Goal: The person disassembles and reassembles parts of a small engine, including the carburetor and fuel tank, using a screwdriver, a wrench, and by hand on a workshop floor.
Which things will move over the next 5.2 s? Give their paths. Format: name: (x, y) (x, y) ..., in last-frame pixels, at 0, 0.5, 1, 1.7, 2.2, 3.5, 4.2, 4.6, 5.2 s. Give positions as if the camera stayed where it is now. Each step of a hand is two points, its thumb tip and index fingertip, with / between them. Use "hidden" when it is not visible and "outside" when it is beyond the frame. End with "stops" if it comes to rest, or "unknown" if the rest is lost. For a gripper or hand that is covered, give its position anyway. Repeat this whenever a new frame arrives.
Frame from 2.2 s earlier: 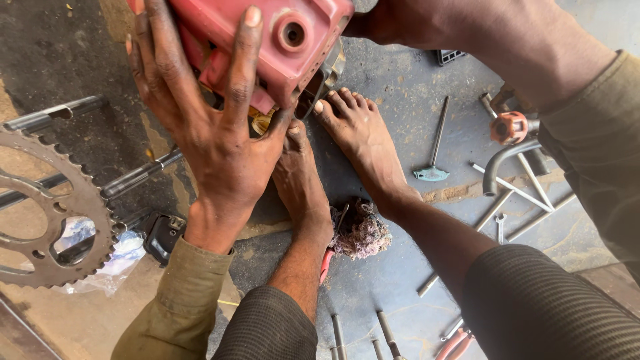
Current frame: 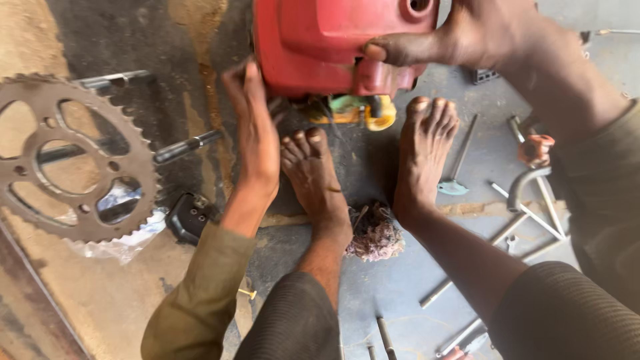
small engine with red cover and yellow fuel tank: (345, 50) (355, 76) (363, 73) (420, 41) (431, 42) outside stops
metal carburetor with black throttle cable: (567, 63) (567, 63) (567, 63) (567, 63) (567, 63) outside (575, 195) (408, 56) outside
left hand: (246, 84)/(246, 65) (331, 139)/(259, 64) (333, 103)/(263, 48) (340, 67)/(299, 50) outside (521, 110)/outside (559, 204)/outside (423, 63)/(405, 31) outside
right hand: (391, 55)/(397, 16) (383, 144)/(397, 103) (388, 160)/(390, 127) (455, 108)/(445, 92) (452, 108)/(442, 91) (498, 117)/(501, 95) (585, 173)/(600, 156) (473, 87)/(471, 25) outside

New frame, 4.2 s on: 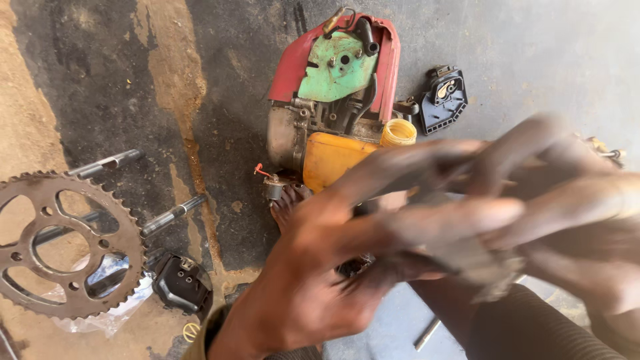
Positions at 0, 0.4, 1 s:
metal carburetor with black throttle cable: (470, 245) (338, 135) (335, 56)
left hand: (445, 259)/(496, 228) (340, 148)/(328, 121) (320, 43)/(319, 29)
right hand: (465, 230)/(459, 222) (387, 159)/(379, 112) (389, 60)/(384, 33)

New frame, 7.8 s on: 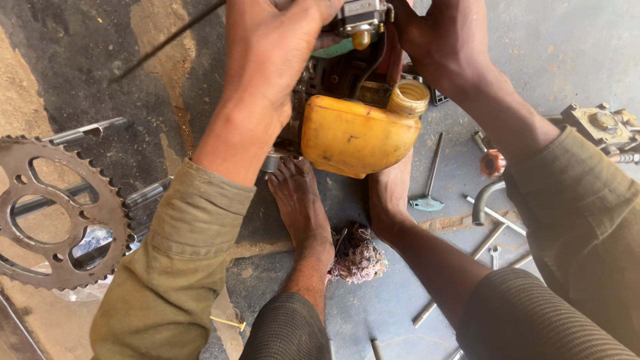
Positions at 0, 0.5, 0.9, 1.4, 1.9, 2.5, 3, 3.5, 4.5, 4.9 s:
metal carburetor with black throttle cable: (360, 12) (364, 8) (363, 4) outside outside (364, 11) (370, 21) (377, 28) (380, 7) (382, 2)
left hand: outside outside outside outside outside outside (349, 2)/outside (354, 13)/outside (390, 14)/outside (387, 12)/outside

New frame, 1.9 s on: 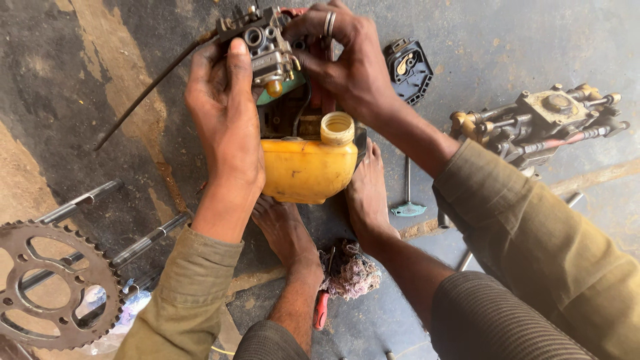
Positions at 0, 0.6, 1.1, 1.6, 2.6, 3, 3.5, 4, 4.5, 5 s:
metal carburetor with black throttle cable: (265, 52) (275, 68) (282, 75) (289, 79) (285, 63) (286, 59) (280, 47) (284, 58) (288, 53) (289, 62)
left hand: (239, 52)/(249, 45) (247, 54)/(252, 41) (255, 66)/(263, 53) (262, 74)/(265, 52) (286, 72)/(264, 40) (287, 69)/(264, 42) (288, 63)/(260, 36) (276, 79)/(238, 42) (268, 58)/(238, 36) (263, 67)/(233, 54)
right hand: (293, 55)/(290, 41) (303, 64)/(298, 45) (312, 73)/(308, 51) (317, 79)/(311, 59) (319, 66)/(305, 55) (328, 59)/(317, 9) (302, 51)/(303, 10) (295, 54)/(295, 0) (296, 108)/(280, 11) (302, 106)/(290, 20)

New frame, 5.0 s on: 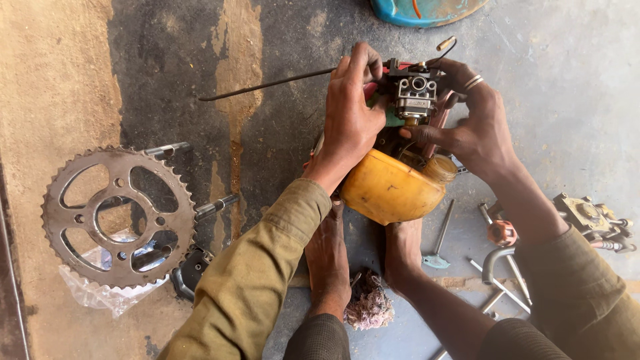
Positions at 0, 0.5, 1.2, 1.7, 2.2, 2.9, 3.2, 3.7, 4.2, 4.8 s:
metal carburetor with black throttle cable: (416, 94) (417, 95) (409, 100) (409, 96) (424, 86) (423, 88) (428, 88) (413, 93) stops
left hand: (388, 90)/(380, 73) (380, 92)/(372, 79) (384, 85)/(379, 76) (388, 80)/(382, 72) (392, 81)/(382, 78) (390, 85)/(379, 81) (386, 87)/(385, 82) (376, 95)/(372, 80) (384, 90)/(378, 79) (423, 116)/(420, 59)
right hand: (408, 132)/(431, 63) (411, 137)/(432, 67) (408, 132)/(441, 53) (404, 128)/(410, 69) (425, 120)/(442, 68) (426, 123)/(451, 69) (429, 124)/(452, 79) (417, 130)/(436, 78) (416, 134)/(431, 62) (439, 103)/(439, 84)

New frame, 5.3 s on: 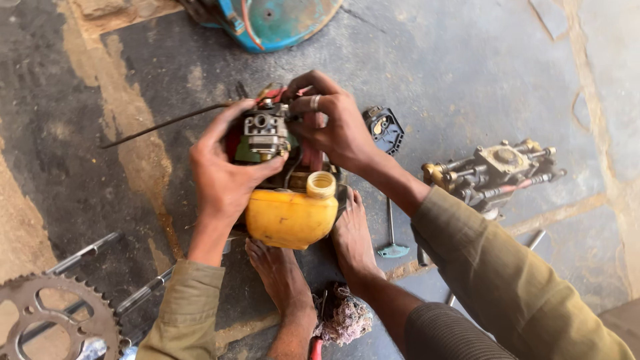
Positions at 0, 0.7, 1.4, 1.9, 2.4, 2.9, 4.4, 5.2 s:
metal carburetor with black throttle cable: (265, 131) (266, 130) (266, 127) (264, 127) (256, 130) (271, 153) (310, 188) (300, 171)
left hand: (286, 160)/(255, 103) (293, 152)/(252, 104) (294, 145)/(250, 112) (292, 145)/(246, 111) (286, 149)/(239, 112) (299, 172)/(246, 136) (319, 207)/(275, 167) (314, 189)/(273, 154)
right hand: (291, 130)/(287, 116) (289, 131)/(286, 120) (288, 126)/(287, 116) (286, 125)/(279, 110) (279, 131)/(272, 112) (290, 146)/(284, 134) (337, 170)/(319, 155) (321, 159)/(317, 152)

